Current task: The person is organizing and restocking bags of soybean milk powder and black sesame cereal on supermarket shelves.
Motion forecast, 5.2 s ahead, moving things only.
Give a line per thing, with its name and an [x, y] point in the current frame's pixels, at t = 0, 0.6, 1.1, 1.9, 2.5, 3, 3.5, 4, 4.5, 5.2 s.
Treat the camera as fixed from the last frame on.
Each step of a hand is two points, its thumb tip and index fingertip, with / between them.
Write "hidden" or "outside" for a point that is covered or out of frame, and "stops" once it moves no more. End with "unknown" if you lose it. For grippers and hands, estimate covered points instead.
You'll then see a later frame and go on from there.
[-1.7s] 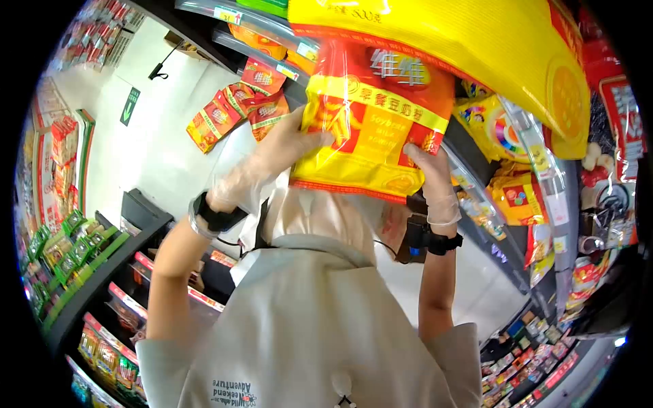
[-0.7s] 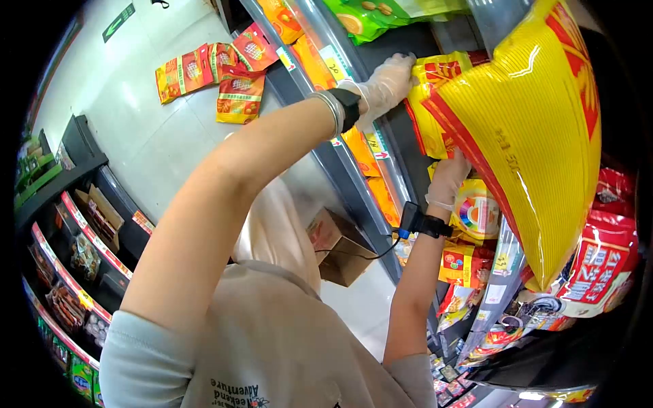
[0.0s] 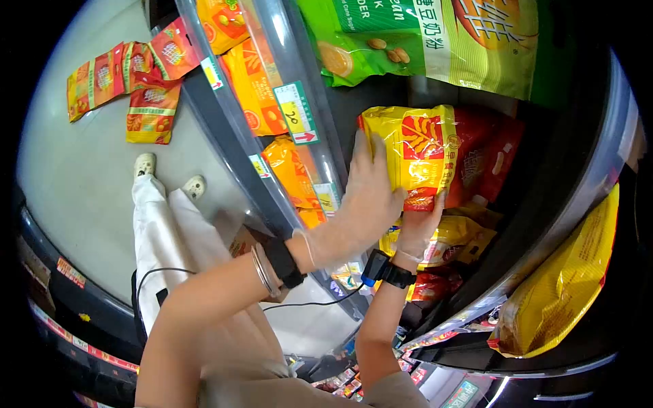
red and yellow soybean milk powder bag: [437, 155] [446, 153] [454, 157] hidden hidden hidden hidden hidden hidden hidden
red and yellow soybean milk powder bag: [559, 284] [559, 284] [559, 284] [573, 277] [579, 341] [570, 361] [569, 338] [570, 340] [571, 338] [567, 345]
left hand: [397, 183]/[376, 132] [414, 190]/[389, 146] [419, 176]/[396, 142] [517, 300]/[496, 262] [579, 340]/[560, 301] [558, 382]/[565, 341] [576, 347]/[566, 304] [561, 373]/[553, 334] [558, 375]/[568, 324] [584, 366]/[594, 299]
right hand: [446, 190]/[434, 172] [455, 192]/[444, 172] [452, 195]/[444, 182] [467, 302]/[465, 285] [507, 355]/[505, 333] [522, 359]/[509, 335] [498, 349]/[495, 346] [493, 348]/[495, 352] [497, 348]/[495, 349] [498, 364]/[499, 361]

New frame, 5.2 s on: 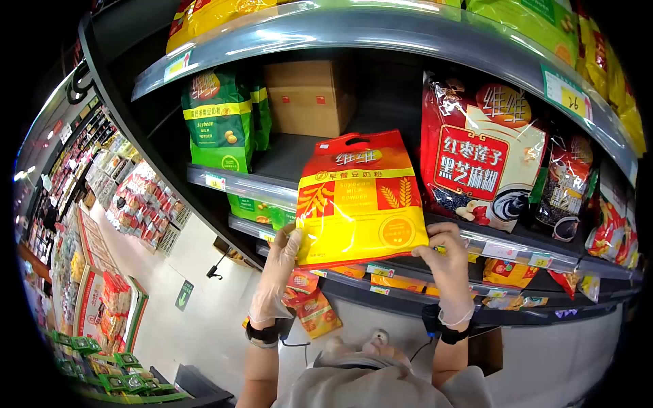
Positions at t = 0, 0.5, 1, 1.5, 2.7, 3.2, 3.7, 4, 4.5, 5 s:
red and yellow soybean milk powder bag: [359, 198] [358, 193] [346, 192] [346, 226] [329, 277] [372, 240] [389, 226] [392, 216] [392, 215] [384, 235]
left hand: [298, 227]/[297, 222] [319, 218]/[331, 217] [331, 257]/[324, 233] [323, 260]/[321, 251] [314, 295]/[312, 291] [353, 218]/[352, 212] [371, 213]/[364, 201] [374, 223]/[362, 210] [371, 234]/[359, 217] [373, 233]/[363, 223]
right hand: [419, 246]/[426, 243] [411, 226]/[408, 221] [401, 262]/[403, 245] [385, 273]/[387, 258] [356, 308]/[357, 299] [394, 242]/[402, 236] [408, 227]/[414, 224] [403, 235]/[414, 227] [403, 239]/[411, 230] [385, 266]/[398, 245]

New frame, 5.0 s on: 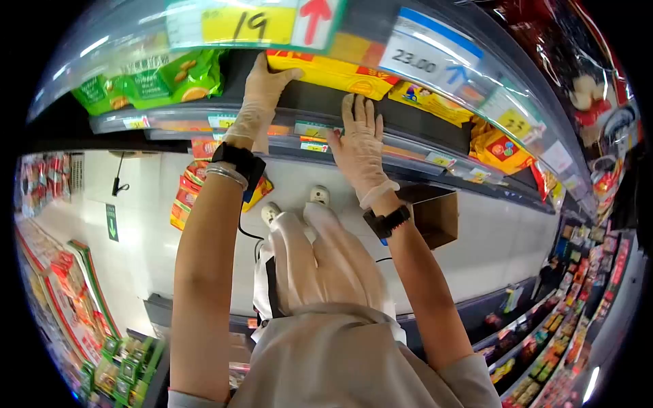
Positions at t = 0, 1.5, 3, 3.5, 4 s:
red and yellow soybean milk powder bag: [332, 69] [362, 72] stops
yellow bag with a rainbow circle: [431, 102] [431, 102] [458, 102] [451, 96] [466, 104]
left hand: [306, 67]/[287, 51] [347, 100]/[340, 69] [418, 101]/[408, 84] [410, 99]/[402, 76] [430, 146]/[438, 120]
right hand: [332, 128]/[359, 91] [385, 277]/[382, 275] [467, 125]/[476, 116] [466, 127]/[473, 115] [468, 131]/[474, 117]

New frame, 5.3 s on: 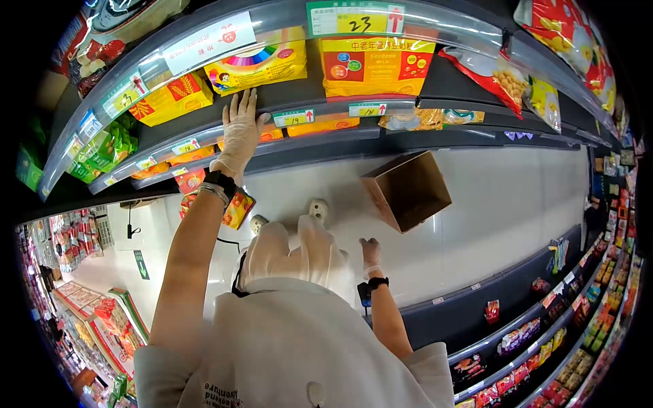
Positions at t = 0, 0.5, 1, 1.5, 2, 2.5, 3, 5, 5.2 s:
left hand: [265, 113]/[254, 88] [264, 113]/[253, 87] [264, 112]/[253, 87] [264, 110]/[252, 85] [264, 112]/[249, 87] [223, 148]/[210, 108] [159, 215]/[112, 185] unknown
right hand: [361, 241]/[363, 246] [355, 232]/[358, 239] [355, 220]/[359, 222] [367, 108]/[382, 71] [355, 115]/[369, 83] [369, 123]/[386, 80] [248, 158]/[246, 124] outside outside

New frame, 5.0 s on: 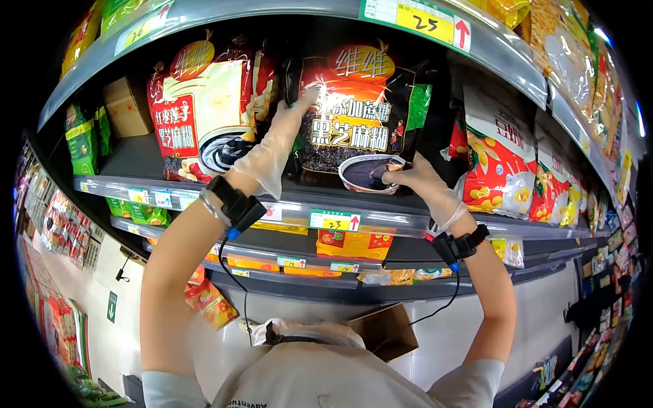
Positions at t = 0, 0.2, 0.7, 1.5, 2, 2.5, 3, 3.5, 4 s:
black bag of black sesame cereal: [354, 117] [370, 122] [378, 115] [349, 112] [367, 117] [367, 119] [368, 117] [376, 114] [381, 115]
left hand: [313, 91]/[294, 101] [352, 127]/[322, 98] [345, 105]/[327, 88] [305, 77]/[280, 94] [330, 85]/[313, 101] [331, 75]/[298, 90] [315, 67]/[327, 87] [331, 58]/[341, 77] [327, 55]/[321, 48]
right hand: [386, 176]/[392, 151] [401, 176]/[403, 156] [400, 170]/[405, 153] [390, 155]/[380, 145] [404, 155]/[395, 138] [400, 165]/[397, 149] [401, 164]/[395, 148] [405, 158]/[400, 149] [404, 160]/[402, 142]

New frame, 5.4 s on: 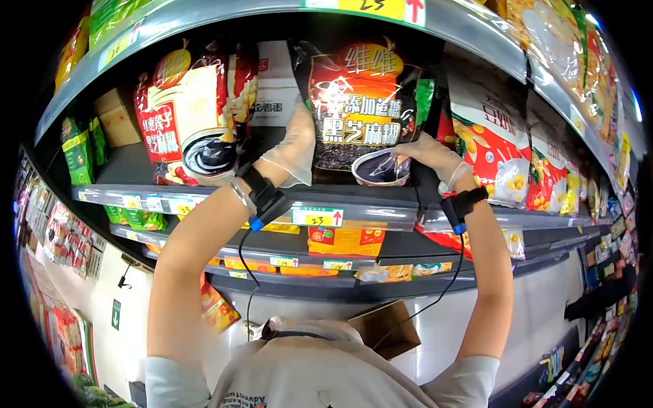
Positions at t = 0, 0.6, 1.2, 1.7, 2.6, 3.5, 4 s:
black bag of black sesame cereal: [364, 112] [355, 107] [339, 108] stops
red and cream black sesame cereal bag: [189, 117] [189, 117] [185, 120] [194, 120] [185, 111] [208, 109] [210, 117]
left hand: [307, 90]/[339, 94] [159, 123]/[161, 111] [160, 151]/[145, 127] [135, 115]/[150, 117] [182, 90]/[197, 96] [186, 84]/[201, 91] [176, 85]/[192, 90]
right hand: [394, 146]/[392, 142] [361, 152]/[363, 142] [220, 165]/[238, 144] [215, 171]/[240, 142] [178, 176]/[160, 151] [209, 176]/[182, 151] [201, 181]/[192, 153]

